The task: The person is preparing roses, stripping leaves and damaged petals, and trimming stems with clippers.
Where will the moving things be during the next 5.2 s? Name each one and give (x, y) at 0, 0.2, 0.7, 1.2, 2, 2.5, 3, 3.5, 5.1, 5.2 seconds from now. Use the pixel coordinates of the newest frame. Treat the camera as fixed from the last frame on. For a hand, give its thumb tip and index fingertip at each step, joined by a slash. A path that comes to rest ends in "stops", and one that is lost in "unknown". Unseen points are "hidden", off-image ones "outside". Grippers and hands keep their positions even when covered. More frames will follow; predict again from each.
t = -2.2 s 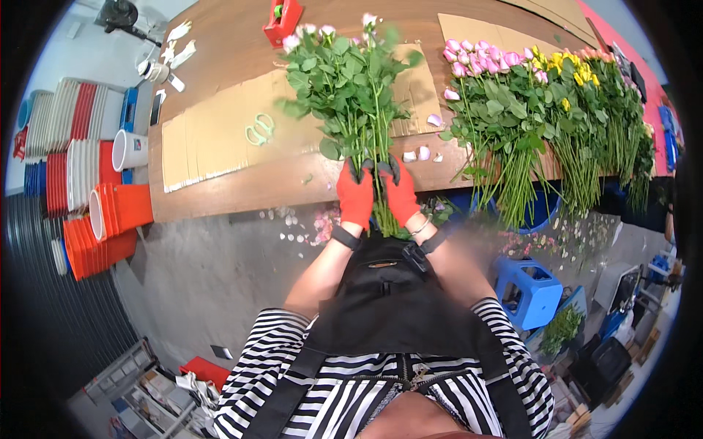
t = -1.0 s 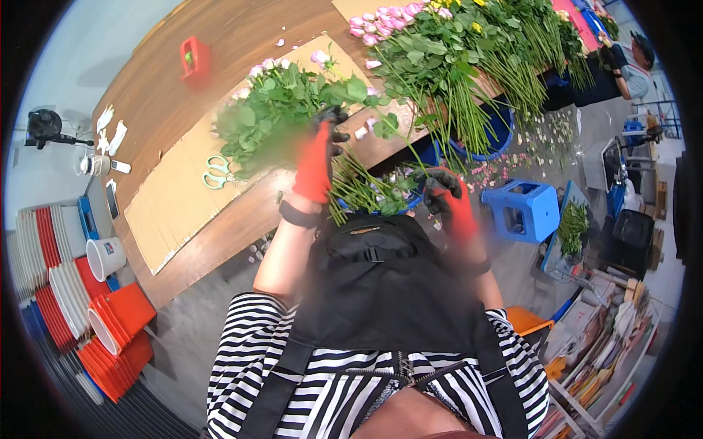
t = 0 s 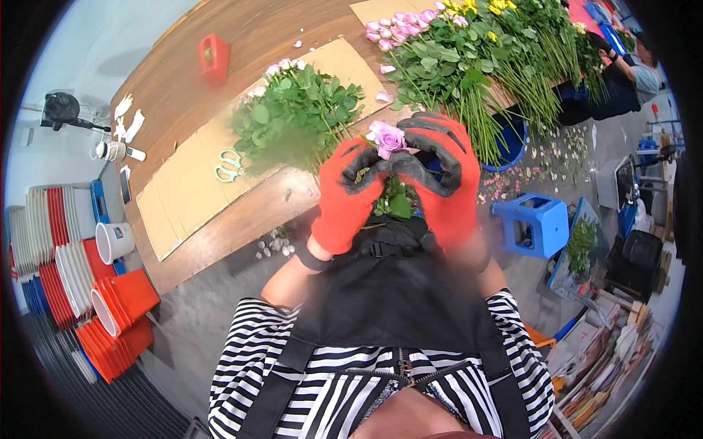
small pink rose: (388, 145) (389, 148) (401, 156) (392, 149) (386, 153) (381, 150) (383, 154) (259, 215) (250, 122) (248, 124)
left hand: (377, 171)/(376, 156) (381, 173)/(386, 156) (389, 178)/(405, 165) (387, 174)/(381, 157) (391, 178)/(388, 160) (380, 173)/(376, 157) (382, 175)/(379, 160) (236, 197)/(245, 187) (283, 118)/(282, 112) (279, 118)/(280, 112)
right hand: (402, 163)/(412, 133) (411, 165)/(418, 136) (441, 160)/(439, 137) (410, 166)/(418, 140) (421, 155)/(421, 135) (409, 166)/(413, 143) (404, 158)/(405, 143) (337, 162)/(345, 149) (409, 211)/(400, 188) (406, 213)/(397, 188)

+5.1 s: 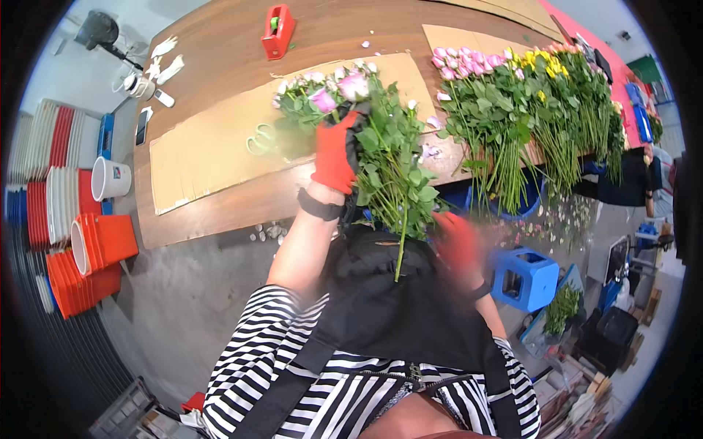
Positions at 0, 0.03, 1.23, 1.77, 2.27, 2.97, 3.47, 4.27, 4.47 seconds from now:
small pink rose: (325, 103) (323, 104) (392, 157) (394, 157) (390, 153) (390, 143) (406, 156) (404, 158) (407, 154)
large pink rose: (357, 93) (354, 92) (446, 152) (446, 148) (443, 151) (439, 143) (452, 144) (452, 151) (438, 151)
left hand: (361, 112)/(359, 105) (358, 111)/(357, 104) (426, 182)/(428, 160) (421, 179)/(409, 152) (422, 177)/(407, 153) (428, 174)/(413, 147) (442, 181)/(432, 156) (438, 179)/(435, 154) (422, 184)/(425, 168)
right hand: (436, 237)/(437, 214) (433, 238)/(434, 213) (468, 171)/(475, 155) (452, 177)/(472, 152) (474, 176)/(488, 149) (477, 175)/(497, 150) (454, 172)/(475, 156) (466, 174)/(482, 145) (486, 170)/(487, 149)

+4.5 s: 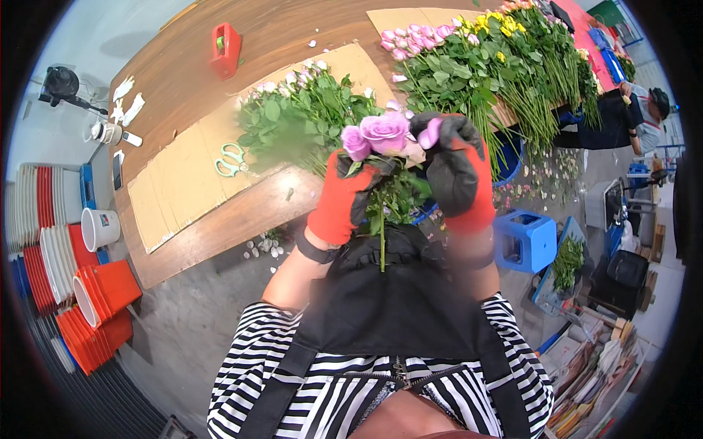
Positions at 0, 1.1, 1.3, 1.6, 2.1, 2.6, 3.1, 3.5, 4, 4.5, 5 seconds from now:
small pink rose: (355, 145) (358, 156) (322, 143) (287, 140) (196, 177) (267, 152) (290, 170) (312, 175) (310, 163) (321, 171) (328, 169)
large pink rose: (386, 134) (380, 146) (337, 134) (296, 129) (192, 164) (279, 134) (307, 150) (331, 157) (329, 144) (339, 149) (342, 141)
pink rose: hidden hidden hidden hidden (455, 64) (318, 97) (342, 125) (373, 141) (373, 125) (390, 129) (393, 125)
left hand: (377, 172)/(377, 154) (365, 169)/(368, 150) (345, 154)/(363, 146) (301, 149)/(323, 139) (225, 152)/(234, 132) (328, 161)/(333, 131) (336, 176)/(345, 155) (358, 193)/(364, 165) (359, 187)/(368, 164) (374, 192)/(378, 158) (380, 174)/(375, 150)
right hand: (436, 141)/(432, 120) (408, 164)/(413, 141) (417, 134)/(417, 118) (382, 154)/(370, 155) (448, 92)/(444, 84) (405, 191)/(403, 169) (431, 178)/(435, 131) (400, 150)/(406, 127) (432, 143)/(442, 120) (418, 147)/(422, 130) (444, 139)/(458, 111)

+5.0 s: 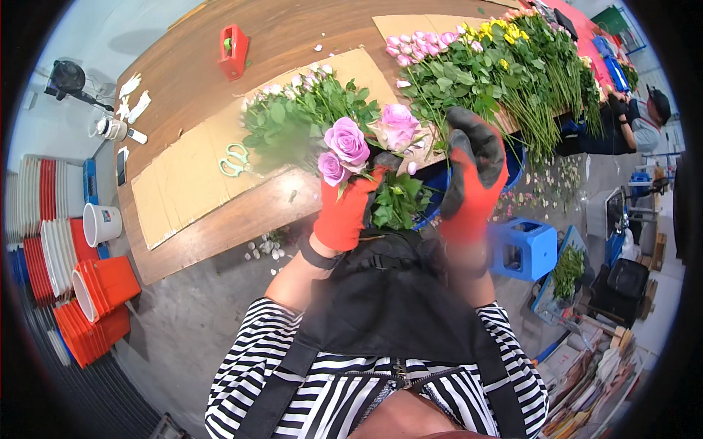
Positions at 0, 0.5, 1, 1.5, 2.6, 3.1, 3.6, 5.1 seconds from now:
small pink rose: (333, 169) (336, 173) (337, 169) (331, 167) (335, 173) (329, 178) (335, 182) (343, 185)
large pink rose: (347, 143) (346, 146) (343, 139) (341, 138) (342, 145) (336, 150) (346, 154) (350, 157)
left hand: (383, 176)/(379, 153) (377, 175)/(381, 158) (378, 173)/(363, 151) (379, 175)/(371, 153) (376, 179)/(376, 151) (369, 189)/(368, 164) (356, 181)/(367, 158) (379, 184)/(371, 157)
right hand: (446, 142)/(461, 115) (409, 153)/(427, 138) (445, 144)/(458, 119) (410, 167)/(431, 141) (410, 158)/(429, 127) (427, 147)/(424, 133) (419, 158)/(426, 123) (413, 155)/(426, 142)

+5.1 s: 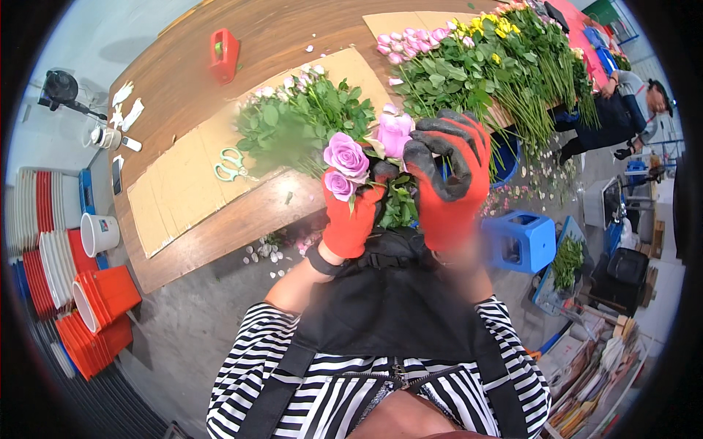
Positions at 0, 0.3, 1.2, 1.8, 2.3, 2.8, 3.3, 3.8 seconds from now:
small pink rose: (339, 184) (309, 168) (232, 177) (243, 147) (273, 145) (316, 177) (318, 174) (331, 175)
large pink rose: (346, 156) (314, 145) (236, 158) (247, 133) (271, 122) (323, 149) (324, 145) (338, 149)
pink rose: (393, 135) (352, 122) hidden hidden hidden (357, 143) (357, 143) (370, 149)
pink rose: hidden hidden hidden (342, 72) (307, 105) (376, 148) (384, 145) (400, 152)
left hand: (375, 182)/(367, 155) (354, 185)/(354, 153) (261, 159)/(271, 148) (278, 124)/(287, 112) (332, 155)/(333, 132) (372, 182)/(374, 150) (375, 185)/(379, 154) (381, 190)/(389, 159)
right hand: (409, 152)/(422, 138) (429, 150)/(431, 127) (385, 151)/(390, 138) (417, 161)/(418, 142) (408, 205)/(407, 179) (397, 168)/(401, 143) (437, 154)/(442, 125) (436, 151)/(429, 140)

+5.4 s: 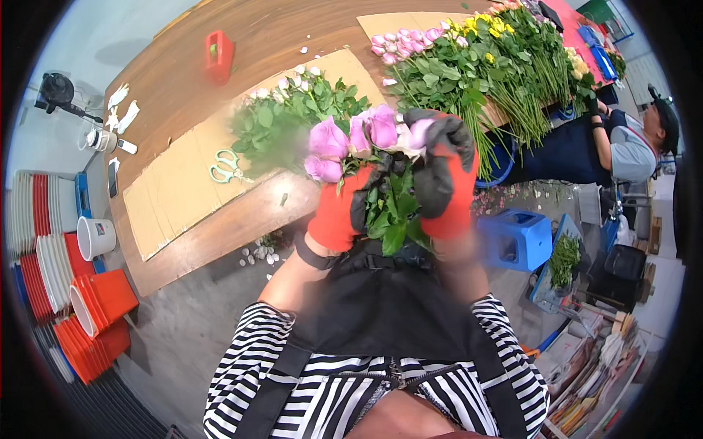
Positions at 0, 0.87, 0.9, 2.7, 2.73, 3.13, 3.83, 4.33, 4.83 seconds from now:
small pink rose: (323, 168) (330, 172) (332, 172) (339, 180) (340, 181) (329, 169) (322, 169) (324, 174) (326, 180)
large pink rose: (328, 140) (334, 140) (336, 140) (337, 149) (338, 150) (334, 140) (327, 142) (327, 149) (332, 155)
pink rose: (359, 136) (369, 137) (371, 137) (368, 140) (369, 141) (366, 138) (357, 140) (358, 144) (360, 159)
pink rose: (383, 130) (398, 138) (400, 138) (393, 138) (394, 139) (389, 133) (382, 137) (382, 145) (384, 167)
left hand: (384, 195)/(390, 162) (378, 184)/(380, 164) (379, 184)/(382, 164) (385, 172)/(362, 142) (387, 172)/(365, 143) (378, 178)/(374, 151) (375, 174)/(379, 135) (373, 171)/(376, 141) (364, 161)/(376, 149)
right hand: (419, 139)/(421, 126) (413, 163)/(414, 145) (417, 160)/(412, 145) (402, 163)/(422, 146) (402, 161)/(422, 144) (397, 179)/(414, 162) (404, 156)/(417, 127) (423, 139)/(416, 131) (400, 177)/(397, 147)

